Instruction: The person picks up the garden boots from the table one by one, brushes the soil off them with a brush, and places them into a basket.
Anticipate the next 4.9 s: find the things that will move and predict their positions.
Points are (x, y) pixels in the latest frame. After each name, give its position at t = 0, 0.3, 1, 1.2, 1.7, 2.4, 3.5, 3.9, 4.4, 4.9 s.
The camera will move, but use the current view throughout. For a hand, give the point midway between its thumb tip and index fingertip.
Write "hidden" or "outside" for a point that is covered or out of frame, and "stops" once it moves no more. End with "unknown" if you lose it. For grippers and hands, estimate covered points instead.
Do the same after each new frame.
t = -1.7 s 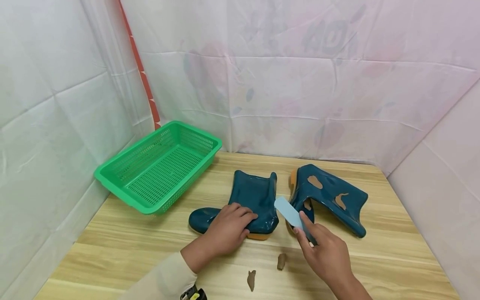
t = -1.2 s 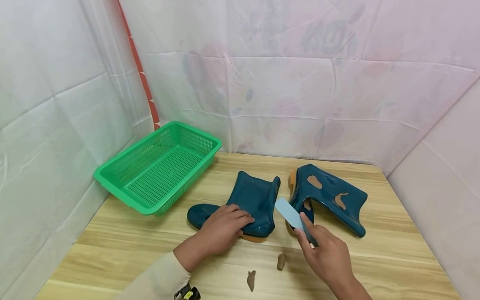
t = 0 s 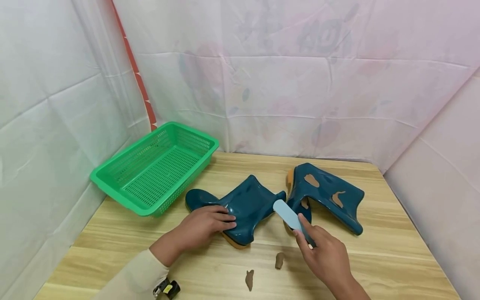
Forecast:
dark teal rubber boot: (239, 209) (239, 209) (238, 204) (238, 204) (238, 204) (238, 199) (244, 197) (233, 202) stops
light blue brush: (293, 221) (293, 221) (301, 217) (301, 218) (302, 218) (313, 215) stops
left hand: (233, 229) (236, 229) (275, 225) (277, 225) (276, 224) (271, 212) (242, 216) (219, 212) (210, 203) (216, 205)
right hand: (303, 227) (304, 228) (311, 224) (312, 223) (312, 224) (323, 221) stops

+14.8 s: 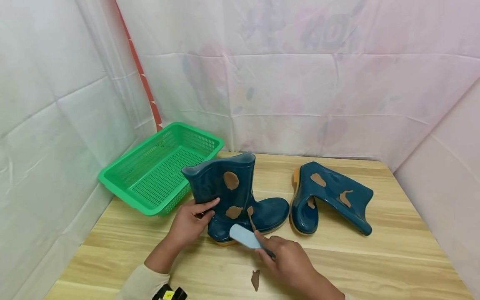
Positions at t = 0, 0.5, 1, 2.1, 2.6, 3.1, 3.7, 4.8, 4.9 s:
light blue brush: (251, 241) (287, 216) (249, 243) (273, 231) (280, 222) (278, 228) (266, 237) (256, 221) (257, 220)
strip of brown soil: (251, 217) (259, 214) (249, 218) (261, 214) (264, 220) (259, 241) (253, 243) stops
right hand: (261, 243) (294, 223) (259, 245) (284, 234) (287, 229) (285, 236) (274, 241) (265, 226) (265, 225)

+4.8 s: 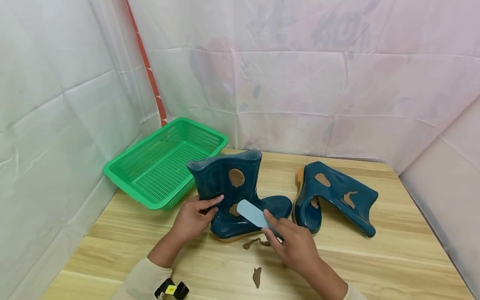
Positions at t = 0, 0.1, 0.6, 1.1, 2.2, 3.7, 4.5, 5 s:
light blue brush: (259, 219) (260, 219) (260, 219) (269, 218) (258, 220) (253, 221) (251, 220) (266, 219)

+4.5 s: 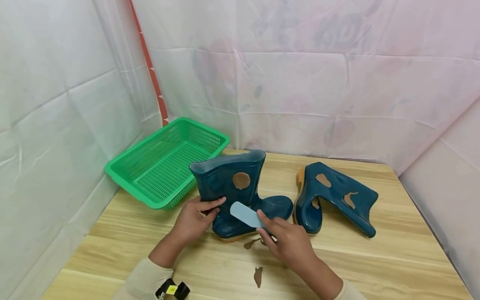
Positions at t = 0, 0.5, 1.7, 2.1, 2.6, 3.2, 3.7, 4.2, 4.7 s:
light blue brush: (253, 219) (268, 218) (251, 228) (260, 219) (261, 218) (265, 220) (252, 223) (267, 219) (252, 223)
right hand: (263, 225) (275, 224) (263, 231) (268, 224) (269, 225) (274, 225) (264, 227) (276, 224) (263, 227)

